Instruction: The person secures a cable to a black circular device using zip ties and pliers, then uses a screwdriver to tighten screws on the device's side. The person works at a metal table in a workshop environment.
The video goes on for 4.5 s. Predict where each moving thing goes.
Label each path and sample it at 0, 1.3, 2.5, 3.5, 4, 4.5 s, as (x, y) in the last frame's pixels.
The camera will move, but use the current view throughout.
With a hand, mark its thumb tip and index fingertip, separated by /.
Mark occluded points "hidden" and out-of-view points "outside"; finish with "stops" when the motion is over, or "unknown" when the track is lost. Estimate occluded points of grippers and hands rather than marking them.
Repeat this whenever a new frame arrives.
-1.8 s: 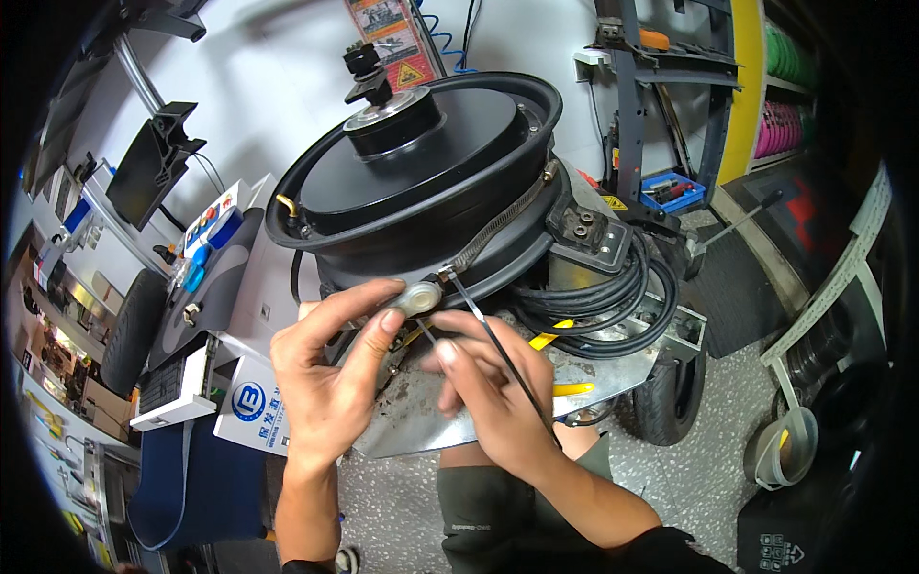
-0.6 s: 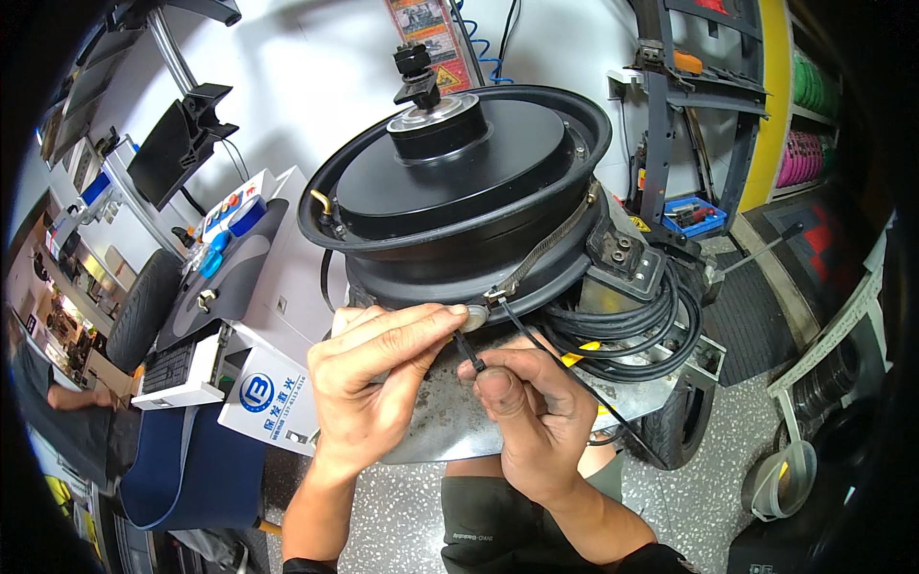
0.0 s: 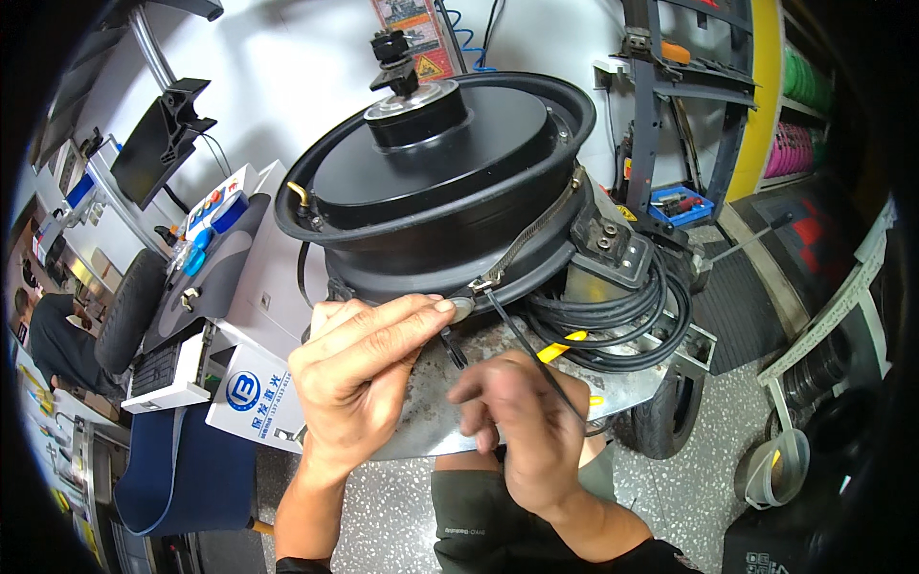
metal hose clamp band with sensor: (458, 307) (445, 295) (449, 289) (478, 288) (471, 295) (448, 287)
black zip tie: (454, 349) (429, 391) (444, 315) (463, 298) (455, 302) (431, 302)
left hand: (421, 337)/(441, 307) (409, 314)/(409, 284) (411, 309)/(408, 275) (437, 320)/(430, 291) (434, 322)/(430, 300) (421, 314)/(417, 299)
right hand: (470, 372)/(458, 393) (420, 482)/(432, 503) (461, 345)/(460, 364) (463, 312)/(444, 333) (458, 324)/(447, 320) (450, 323)/(438, 325)

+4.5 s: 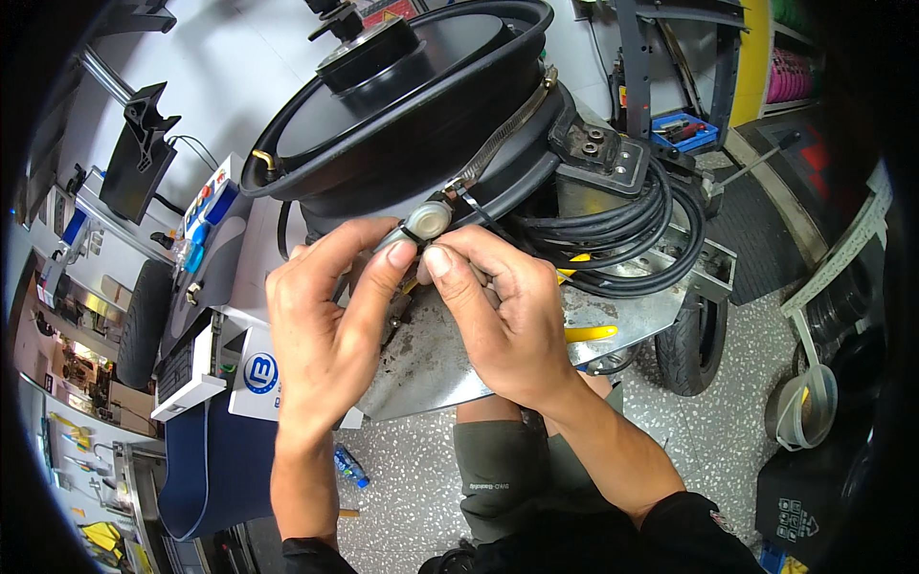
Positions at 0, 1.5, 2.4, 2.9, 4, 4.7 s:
metal hose clamp band with sensor: (429, 220) (439, 241) (403, 200) (389, 206) (373, 214) (390, 226)
black zip tie: (414, 238) hidden (363, 335) stops
yellow-handled cutting pliers: (582, 309) (582, 309) (582, 309) (582, 309) (582, 309) (606, 319)
left hand: (403, 253)/(398, 237) (438, 266)/(414, 238) (362, 229)/(352, 202) (338, 236)/(337, 204) (327, 243)/(329, 201) (403, 257)/(374, 214)
right hand: (433, 256)/(423, 262) (473, 242)/(457, 197) (641, 124)/(629, 96) (647, 304)/(639, 289) (567, 359)/(562, 308) (531, 363)/(535, 315)

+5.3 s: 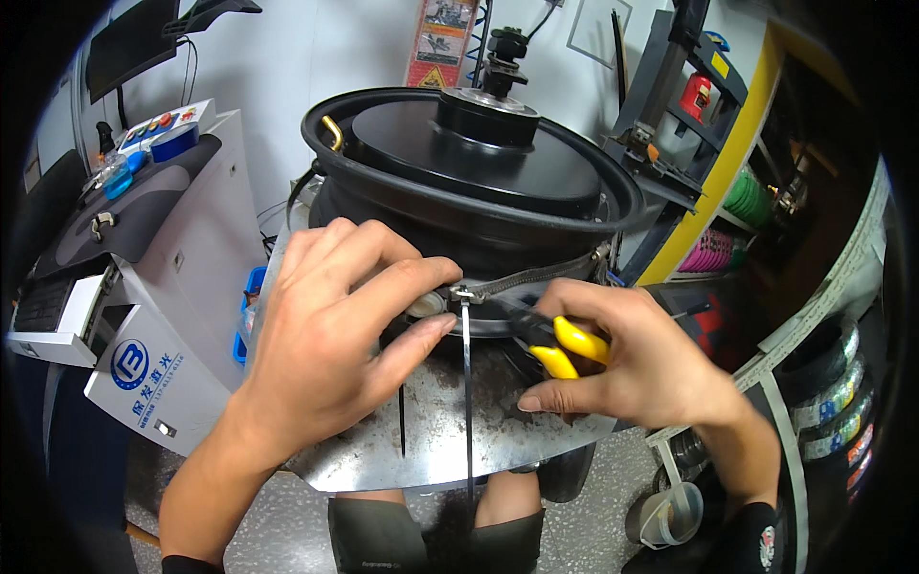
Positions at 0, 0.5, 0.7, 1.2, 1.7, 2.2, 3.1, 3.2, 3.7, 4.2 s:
yellow-handled cutting pliers: (557, 342) (555, 367) (532, 357) (527, 344) (530, 347) (535, 345) (521, 343) (530, 344) (493, 358) (486, 367)
left hand: (423, 329)/(435, 283) (435, 333)/(439, 284) (435, 336)/(442, 285) (442, 335)/(448, 289) (441, 336)/(449, 291) (443, 332)/(450, 290) (433, 346)/(450, 289) (423, 358)/(463, 289) (409, 366)/(465, 283) (403, 360)/(457, 278)
right hand: (528, 395)/(542, 335) (524, 377)/(536, 366) (503, 369)/(519, 369) (497, 357)/(523, 362) (501, 364)/(523, 362) (503, 363)/(527, 364) (490, 366)/(522, 360) (499, 364)/(528, 356) (466, 371)/(501, 373) (471, 381)/(503, 372)

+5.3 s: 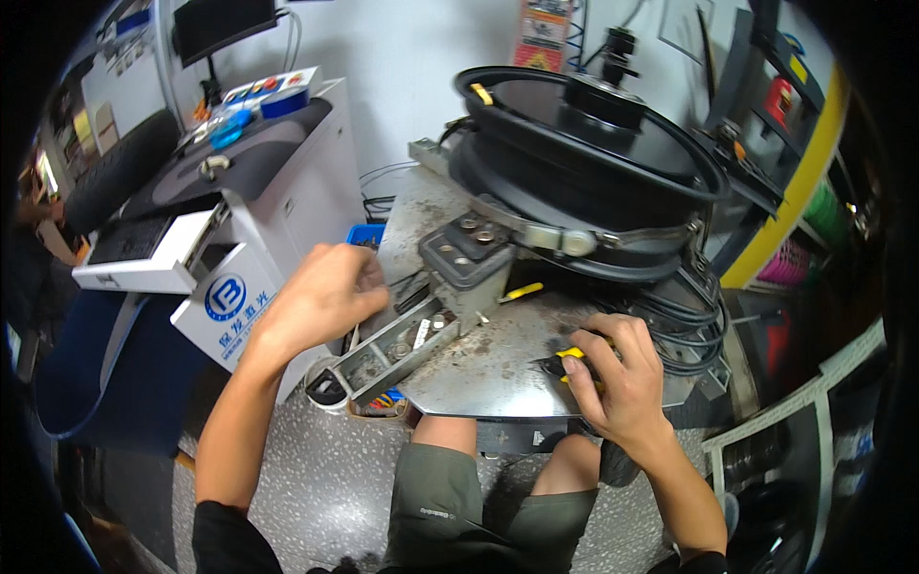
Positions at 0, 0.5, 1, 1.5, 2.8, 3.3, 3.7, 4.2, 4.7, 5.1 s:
metal hose clamp band with sensor: (577, 243) (577, 243) (577, 243) (602, 246) (603, 265) (605, 270) (601, 274) (598, 271) stops
black zip tie: hidden hidden hidden (553, 281) (567, 288) (564, 290) (560, 300) (572, 299) (565, 365) (580, 270)
yellow-handled cutting pliers: (570, 363) (617, 368) stops
left hand: (375, 291)/(365, 285) (360, 409)/(333, 418) (533, 281)/(536, 225) (544, 233)/(546, 206) (547, 269)/(574, 255) (550, 288)/(576, 259) (541, 279)/(570, 265) (544, 293)/(576, 272) (547, 270)/(567, 241) (552, 271)/(553, 253)
right hand: (568, 363)/(576, 341) (544, 434)/(554, 394) (638, 381)/(589, 381) (565, 303)/(530, 297) (556, 312)/(545, 308) (557, 308)/(540, 311) (582, 309)/(576, 326) (568, 321)/(556, 336) (667, 334)/(584, 373) (576, 287)/(549, 309)

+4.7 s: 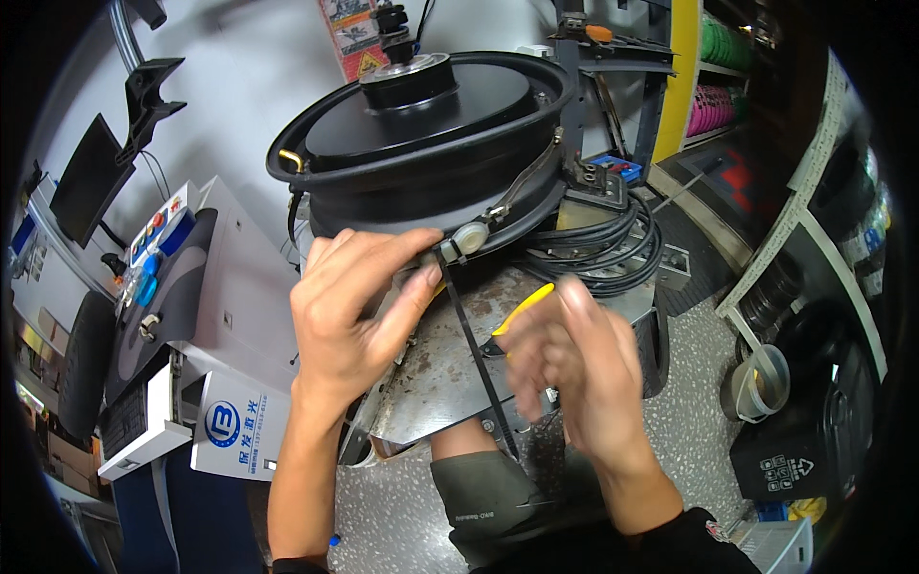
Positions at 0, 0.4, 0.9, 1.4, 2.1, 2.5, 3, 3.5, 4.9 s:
metal hose clamp band with sensor: (470, 237) (476, 241) (467, 240) (474, 250) (472, 231) (468, 234) (471, 241) (473, 244) (441, 241)
black zip tie: (478, 359) (450, 261) (442, 265) (448, 274) (485, 338) stops
yellow-handled cutting pliers: (517, 321) (517, 321) (517, 321) (517, 321) (521, 337) (525, 328) (503, 287) (501, 284) (537, 428)
left hand: (427, 274)/(427, 239) (433, 272)/(426, 255) (425, 269)/(413, 258) (418, 272)/(414, 251) (431, 281)/(428, 235) (448, 288)/(417, 247) (449, 307)/(422, 255) (454, 308)/(428, 253) (433, 284)/(408, 228)
right hand: (567, 277)/(508, 352) (454, 280)/(443, 311) (447, 286)/(449, 307) (448, 297)/(443, 306) (539, 364)/(525, 309) (548, 331)/(530, 315) (482, 304)/(497, 292) (486, 297)/(504, 286) (533, 442)/(547, 411)

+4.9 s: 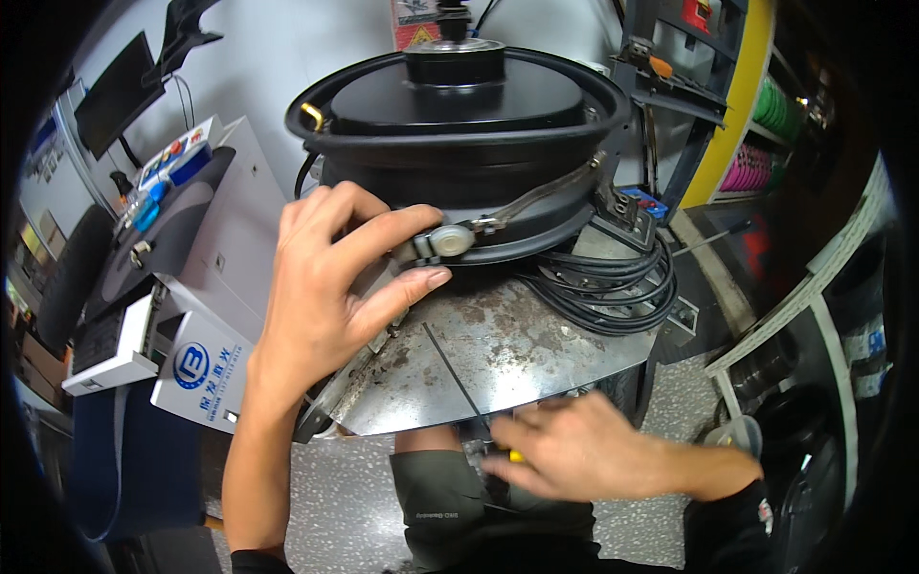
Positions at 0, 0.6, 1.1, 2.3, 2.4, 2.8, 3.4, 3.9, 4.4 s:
metal hose clamp band with sensor: (451, 240) (302, 189) (298, 236) (518, 192) (480, 217) (431, 244) (584, 200) (471, 217) (448, 225)
yellow-handled cutting pliers: (503, 455) (577, 510) (590, 519) hidden hidden hidden hidden hidden hidden
black and yellow screwdriver: hidden hidden hidden hidden hidden hidden (704, 223) (647, 184) (668, 184)
left hand: (430, 283)/(419, 217) (309, 216)/(317, 172) (309, 308)/(279, 260) (514, 253)/(540, 199) (536, 317)/(575, 288) (570, 226)/(584, 192) (584, 206)/(597, 152) (584, 221)/(594, 167) (604, 227)/(612, 198)
right hand: (494, 466)/(516, 437) (577, 507)/(589, 498) (589, 487)/(589, 481) (573, 512)/(580, 514) (574, 508)/(581, 511) (585, 490)/(582, 494) (748, 205)/(720, 191) (702, 152)/(667, 143) (716, 160)/(686, 146)

